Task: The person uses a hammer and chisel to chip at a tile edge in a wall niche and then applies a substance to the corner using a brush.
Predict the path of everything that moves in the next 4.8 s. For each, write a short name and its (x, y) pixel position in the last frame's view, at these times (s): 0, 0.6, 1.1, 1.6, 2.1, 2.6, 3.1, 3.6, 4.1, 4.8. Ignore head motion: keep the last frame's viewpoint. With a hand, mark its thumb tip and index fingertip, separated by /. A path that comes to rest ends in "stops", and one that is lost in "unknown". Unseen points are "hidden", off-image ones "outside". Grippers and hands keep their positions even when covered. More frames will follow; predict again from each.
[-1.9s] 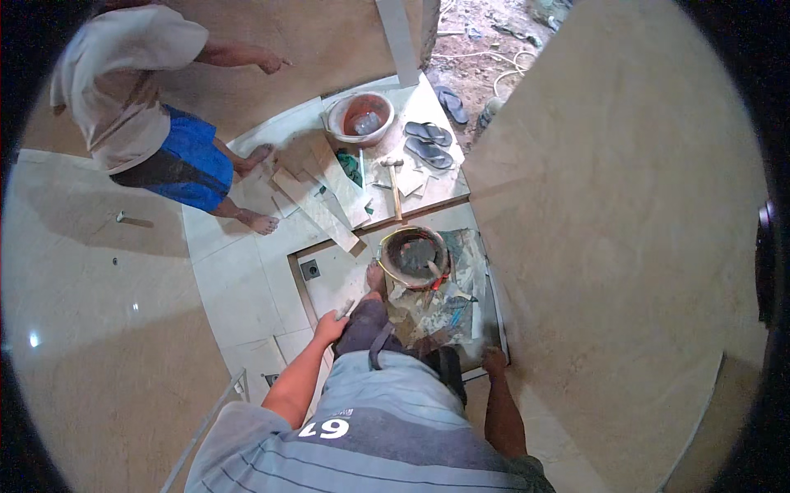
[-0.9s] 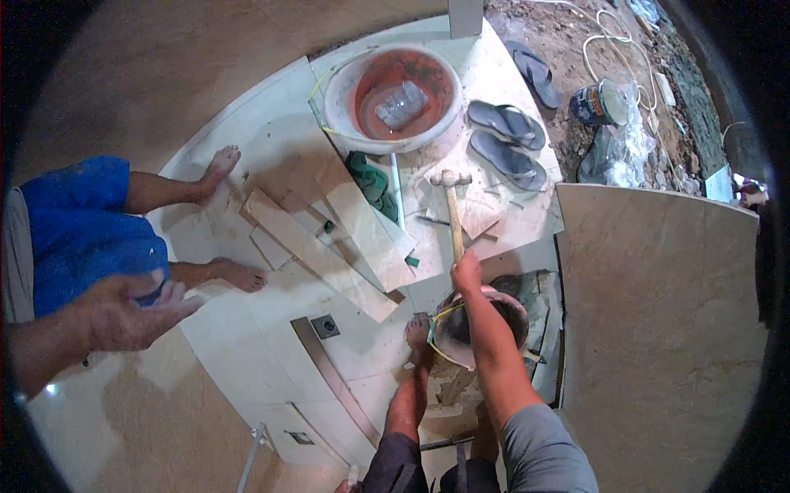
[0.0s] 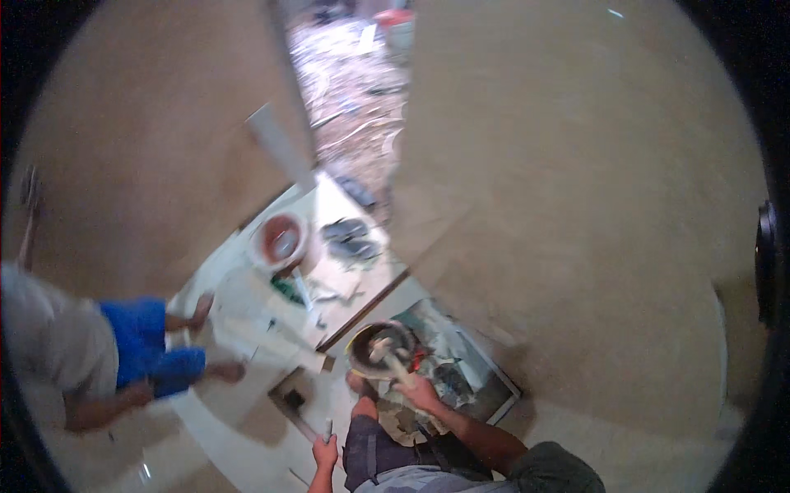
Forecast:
wooden-handled hammer: (395, 366) (535, 409) (661, 477) (709, 429) (729, 406) hidden hidden hidden hidden hidden
green-handled metal scraper: (328, 433) (518, 386) (720, 404) (746, 332) (742, 323) (744, 326) (740, 331) (743, 363) (749, 350) (749, 333)
left hand: (334, 436)/(328, 439) (518, 398)/(510, 385) (709, 429)/(732, 397) (743, 362)/(753, 331) (743, 350)/(745, 320) (744, 349)/(744, 322) (744, 358)/(745, 331) unknown
right hand: (397, 386)/(406, 376) (541, 432)/(545, 418) (662, 483)/(655, 461) (709, 444)/(705, 414) unknown

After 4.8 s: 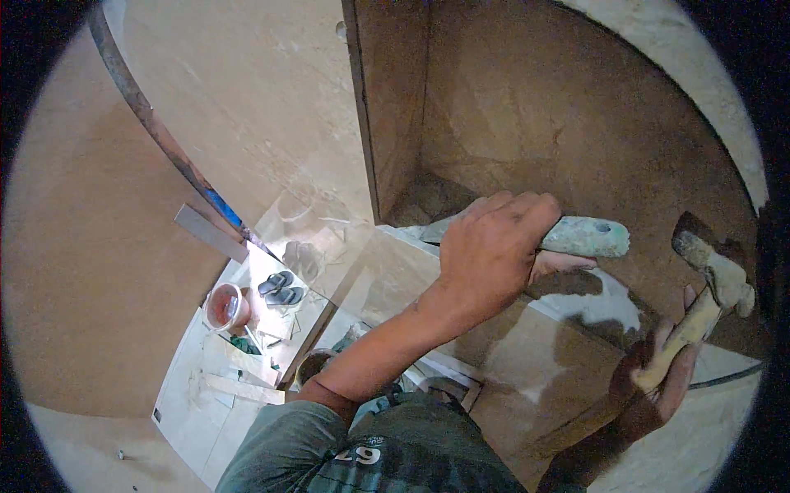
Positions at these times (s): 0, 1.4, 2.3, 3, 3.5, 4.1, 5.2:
wooden-handled hammer: (679, 343) (615, 301) (630, 315) (619, 305) (674, 325) (692, 305) (684, 312)
green-handled metal scraper: (528, 234) (510, 219) (504, 221) (492, 208) (561, 212) (561, 213) (557, 222)
left hand: (578, 268)/(539, 224) (552, 244)/(513, 208) (542, 240)/(510, 207) (530, 229)/(493, 194) (602, 243)/(571, 201) (608, 239)/(571, 202) (586, 248)/(561, 215)
right hand: (677, 361)/(679, 306) (632, 305)/(626, 273) (638, 340)/(634, 305) (637, 313)/(629, 280) (672, 329)/(666, 292) (712, 302)/(697, 270) (678, 306)/(686, 281)

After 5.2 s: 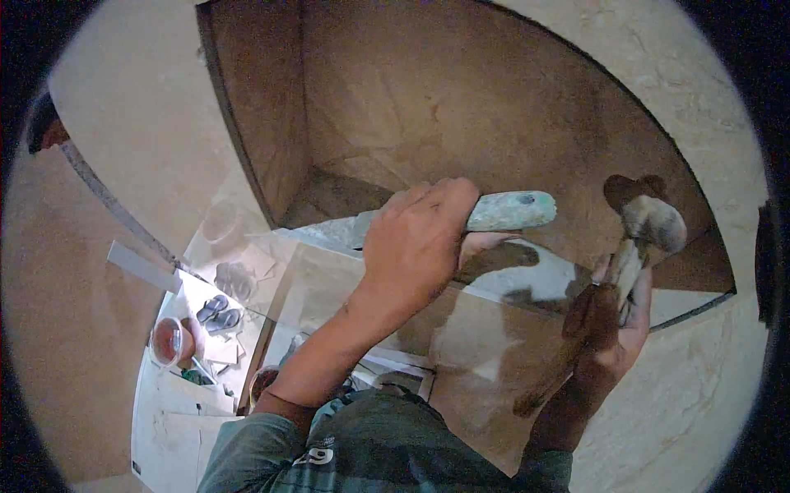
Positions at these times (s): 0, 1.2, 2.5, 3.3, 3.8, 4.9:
wooden-handled hammer: (617, 290) (603, 294) (596, 273) (561, 262) (522, 265) (538, 334)
green-handled metal scraper: (459, 216) (456, 228) (434, 208) (417, 204) (408, 204) (371, 143)
left hand: (495, 238)/(463, 208) (494, 247)/(466, 221) (472, 232)/(442, 196) (469, 230)/(417, 194) (444, 222)/(409, 191) (390, 163)/(384, 133)
right hand: (609, 285)/(617, 257) (576, 295)/(581, 274) (566, 272)/(571, 258) (540, 274)/(571, 238) (517, 271)/(532, 241) (517, 350)/(522, 323)

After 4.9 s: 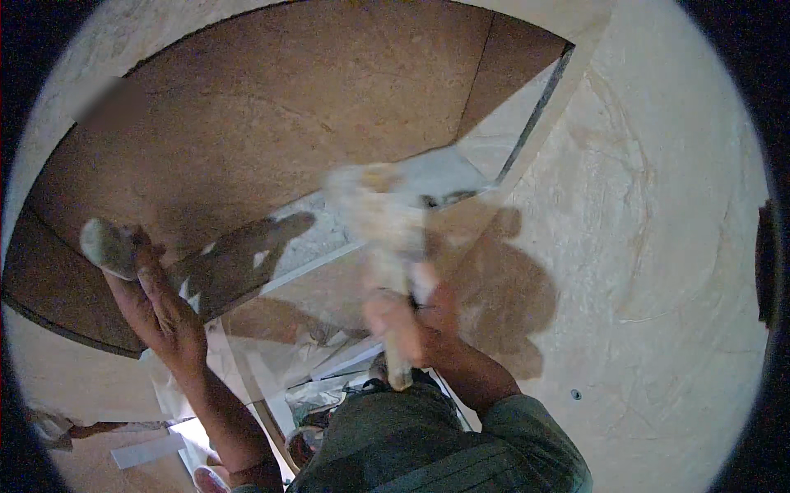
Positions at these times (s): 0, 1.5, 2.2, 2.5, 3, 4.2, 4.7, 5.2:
wooden-handled hammer: (389, 265) (424, 179) (385, 165) (413, 172) (567, 296) (296, 187) (309, 185) (309, 185)
green-handled metal scraper: (123, 259) (373, 196) (366, 191) (393, 194) (340, 197) (257, 428) (320, 377) (243, 237)
left hand: (141, 261)/(130, 238) (392, 194)/(378, 178) (409, 191)/(407, 178) (410, 195)/(403, 185) (375, 200)/(367, 192) (257, 419)/(262, 404) (343, 384)/(304, 342) (254, 364)/(167, 360)
right hand: (377, 299)/(368, 268) (467, 235)/(407, 141) (414, 206)/(356, 138) (451, 214)/(389, 137) (549, 301)/(558, 281) (284, 203)/(282, 184) (342, 393)/(329, 348) (294, 251)/(274, 215)

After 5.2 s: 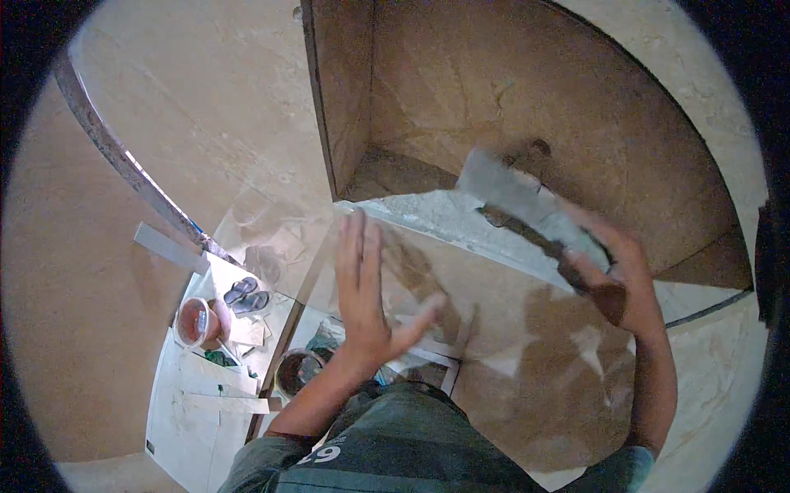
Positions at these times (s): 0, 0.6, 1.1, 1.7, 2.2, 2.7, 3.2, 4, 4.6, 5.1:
green-handled metal scraper: (533, 212) (509, 233) (472, 215) (451, 208) (415, 197) (411, 196) (459, 210) (410, 188) (380, 183) (404, 199)
left hand: (438, 299)/(382, 229) (424, 268)/(350, 225) (428, 269)/(355, 224) (430, 267)/(358, 221) (431, 269)/(361, 224) (428, 273)/(362, 225) (416, 270)/(346, 222) (421, 267)/(354, 220) (420, 265)/(351, 220) (412, 268)/(345, 221)
right hand: (567, 259)/(564, 221) (541, 254)/(527, 211) (516, 231)/(496, 192) (484, 225)/(457, 186) (451, 212)/(423, 179) (443, 215)/(413, 183) (496, 231)/(466, 196) (425, 196)/(416, 166) (378, 195)/(397, 182) (436, 213)/(445, 196)

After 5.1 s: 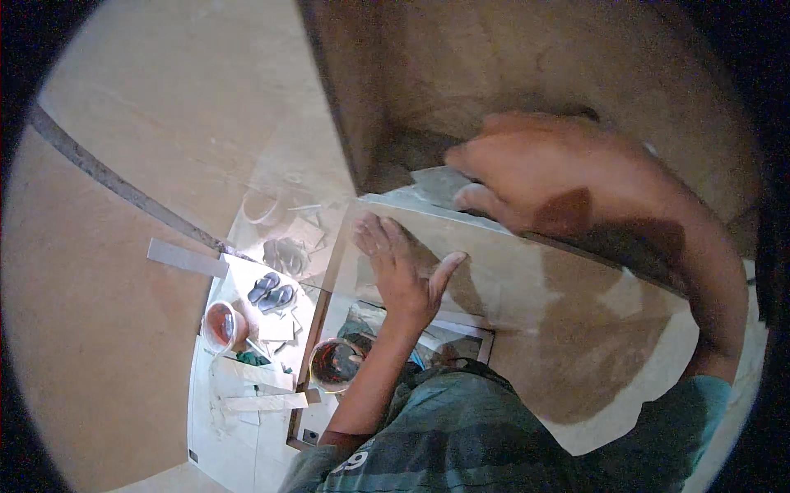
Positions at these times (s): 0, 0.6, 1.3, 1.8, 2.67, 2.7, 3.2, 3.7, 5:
wooden-handled hammer: (657, 205) (657, 205) (657, 205) (657, 205) (657, 205) (657, 205) (657, 205) (657, 205) (709, 400)
green-handled metal scraper: (454, 189) (482, 189) (654, 259) (720, 291) (721, 290) (723, 293) (724, 294) (589, 335) (574, 270)
left hand: (459, 257)/(383, 215) (452, 258)/(377, 215) (433, 242)/(367, 212) (444, 248)/(383, 214) (446, 248)/(386, 210) (446, 248)/(386, 210) (450, 249)/(382, 207) (519, 357)/(521, 297) (592, 286)/(589, 249)
right hand: (493, 204)/(498, 182) (511, 204)/(501, 173) (658, 270)/(652, 247) (700, 289)/(703, 283) (701, 292)/(704, 290) (703, 291)/(707, 286) (703, 281)/(710, 282) (569, 345)/(593, 322) (718, 388)/(731, 363)

